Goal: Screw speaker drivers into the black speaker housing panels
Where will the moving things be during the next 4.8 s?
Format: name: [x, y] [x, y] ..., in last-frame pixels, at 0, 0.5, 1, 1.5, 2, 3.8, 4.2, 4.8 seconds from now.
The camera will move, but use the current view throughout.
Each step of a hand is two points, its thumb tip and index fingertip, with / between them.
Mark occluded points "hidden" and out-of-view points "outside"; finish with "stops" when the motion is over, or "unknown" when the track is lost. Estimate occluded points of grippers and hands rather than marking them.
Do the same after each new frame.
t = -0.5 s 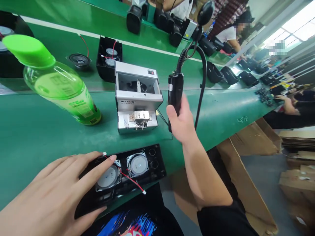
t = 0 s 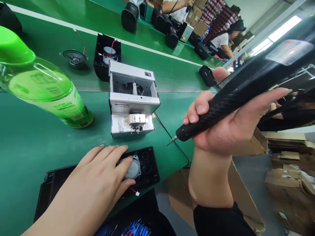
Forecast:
black electric screwdriver: [251, 82] [233, 92] [239, 93] hidden hidden [191, 147] [203, 155] hidden
black speaker housing panel with two drivers: [101, 184] [102, 181] [102, 182] [113, 174] [108, 180] [106, 179] [108, 178] [107, 177]
right hand: [279, 65]/[207, 75] [297, 78]/[197, 84] [268, 29]/[188, 68] unknown

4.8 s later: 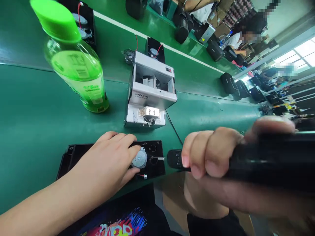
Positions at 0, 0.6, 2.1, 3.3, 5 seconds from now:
black electric screwdriver: [261, 161] [219, 179] outside hidden hidden
black speaker housing panel with two drivers: [114, 163] [110, 162] [120, 159] [115, 167] [114, 168]
left hand: [131, 167]/[137, 157] [134, 164]/[135, 156] [137, 165]/[135, 156] [133, 202]/[142, 182] [95, 179]/[93, 147]

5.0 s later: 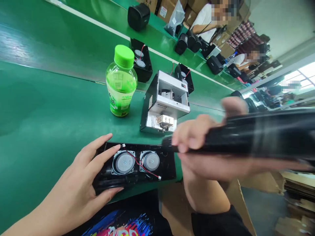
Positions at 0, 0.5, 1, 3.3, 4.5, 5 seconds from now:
black electric screwdriver: [251, 136] [246, 96] hidden [254, 110] [270, 152] [245, 142]
left hand: [115, 174]/[118, 145] [114, 175]/[117, 147] [117, 176]/[119, 149] [110, 170]/[117, 153] [152, 160]/[152, 154] [149, 159]/[147, 167]
right hand: [246, 141]/[175, 103] [307, 95]/[201, 82] unknown

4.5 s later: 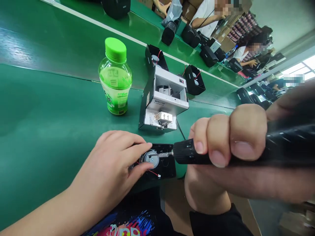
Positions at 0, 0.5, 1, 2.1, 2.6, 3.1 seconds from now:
black electric screwdriver: [271, 144] [243, 134] [220, 125] [197, 118] [189, 126] [182, 131]
left hand: [149, 158]/[150, 152] [147, 158]/[145, 166] [118, 166]/[120, 157] [119, 163]/[123, 157] [121, 167]/[125, 157] [120, 167]/[129, 154]

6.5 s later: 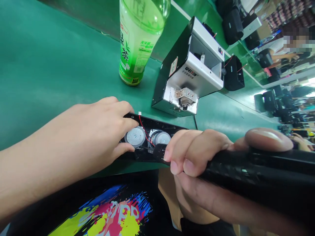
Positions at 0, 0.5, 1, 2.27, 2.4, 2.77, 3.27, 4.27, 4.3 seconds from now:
black electric screwdriver: [251, 177] [258, 184] hidden hidden hidden hidden hidden hidden hidden
left hand: [127, 146]/[130, 132] [126, 147]/[131, 135] [124, 146]/[132, 134] [142, 155]/[154, 164] [137, 154]/[150, 163] [134, 154]/[142, 162] [123, 143]/[135, 134] [125, 141]/[135, 132] [125, 141]/[135, 132]

